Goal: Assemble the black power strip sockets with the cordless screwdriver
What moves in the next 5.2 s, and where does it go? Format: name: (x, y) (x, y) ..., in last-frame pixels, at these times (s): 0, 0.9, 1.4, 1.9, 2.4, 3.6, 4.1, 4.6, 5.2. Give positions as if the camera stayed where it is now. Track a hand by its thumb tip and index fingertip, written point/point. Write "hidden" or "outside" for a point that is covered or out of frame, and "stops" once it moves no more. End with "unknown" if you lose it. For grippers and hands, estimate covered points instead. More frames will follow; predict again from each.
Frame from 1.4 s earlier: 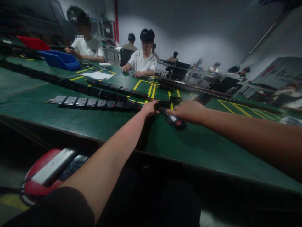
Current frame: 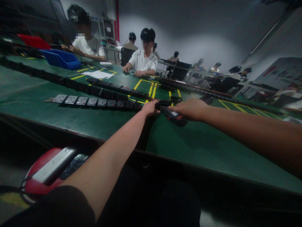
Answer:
black and orange cordless screwdriver: (177, 116) (175, 112) (178, 115) (180, 119) (178, 121) (177, 126) stops
right hand: (182, 113)/(168, 109) (178, 112)/(167, 106) (180, 110)/(168, 109) (181, 111)/(169, 112) (176, 114)/(168, 114) (179, 121)/(167, 118) stops

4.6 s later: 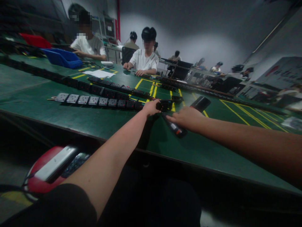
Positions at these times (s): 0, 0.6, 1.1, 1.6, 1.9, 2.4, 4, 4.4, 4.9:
black and orange cordless screwdriver: (178, 125) (178, 125) (179, 124) (181, 119) (182, 112) (183, 107) hidden (194, 100) (196, 100)
left hand: (160, 112)/(160, 104) (160, 112)/(160, 104) (160, 112)/(160, 104) (160, 112)/(160, 104) (160, 112)/(160, 104) (160, 112)/(161, 104) (164, 113)/(162, 105) stops
right hand: (181, 119)/(168, 118) (182, 120)/(168, 117) (181, 118)/(168, 117) (170, 111)/(171, 111) (173, 117)/(173, 120) (173, 121)/(169, 121) unknown

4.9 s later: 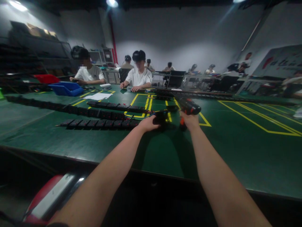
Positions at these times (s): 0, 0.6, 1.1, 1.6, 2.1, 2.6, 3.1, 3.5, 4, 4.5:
black and orange cordless screwdriver: (188, 108) (189, 108) (189, 108) (189, 108) (185, 108) (185, 110) (189, 111) (180, 115) (177, 117) (177, 120)
long black socket strip: (75, 110) (75, 110) (75, 110) (75, 110) (86, 113) stops
left hand: (160, 126)/(158, 119) (162, 132)/(159, 123) (161, 129)/(157, 119) (156, 117)/(155, 118) (157, 118)/(156, 113) (154, 111)/(155, 105) (156, 112)/(155, 103) (156, 111)/(153, 102) (157, 113)/(155, 104) (157, 113)/(156, 104)
right hand: (180, 111)/(181, 111) (181, 112)/(181, 116) (181, 113)/(181, 115) (181, 112)/(182, 111) (179, 113)/(181, 110) (180, 117)/(181, 114) (181, 115)/(185, 102) (177, 122)/(174, 108) (175, 123)/(172, 110) (175, 124)/(169, 109)

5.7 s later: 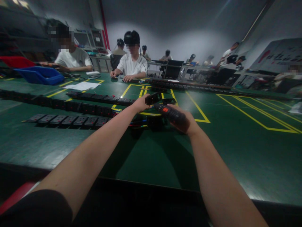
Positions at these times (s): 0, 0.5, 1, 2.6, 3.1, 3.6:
black and orange cordless screwdriver: (174, 116) (172, 118) hidden (166, 121) (180, 112) (199, 100)
left hand: (151, 108)/(151, 97) (151, 108)/(150, 96) (153, 101)/(151, 102) (153, 97)/(151, 103) (150, 96)/(150, 103) (152, 92)/(153, 102)

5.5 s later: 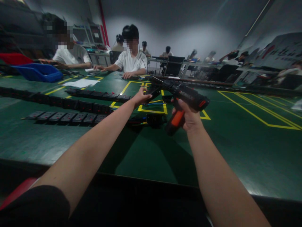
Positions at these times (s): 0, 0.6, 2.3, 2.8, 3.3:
black and orange cordless screwdriver: (186, 100) (185, 101) (181, 105) (172, 110) (170, 109)
left hand: (153, 95)/(149, 89) (146, 86)/(148, 89) (145, 84)/(151, 91) (147, 86)/(151, 93) (146, 83)/(153, 93)
right hand: (178, 99)/(177, 98) (180, 98)/(177, 99) (177, 109)/(184, 90) (166, 121)/(166, 101) (165, 120)/(164, 101)

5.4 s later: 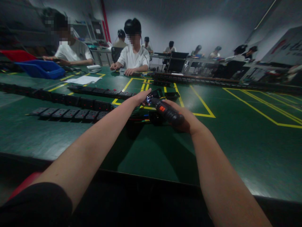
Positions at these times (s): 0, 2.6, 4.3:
black and orange cordless screwdriver: (168, 113) (168, 115) (205, 94)
right hand: (168, 120)/(163, 101) (166, 120)/(161, 102) (200, 102)/(213, 83)

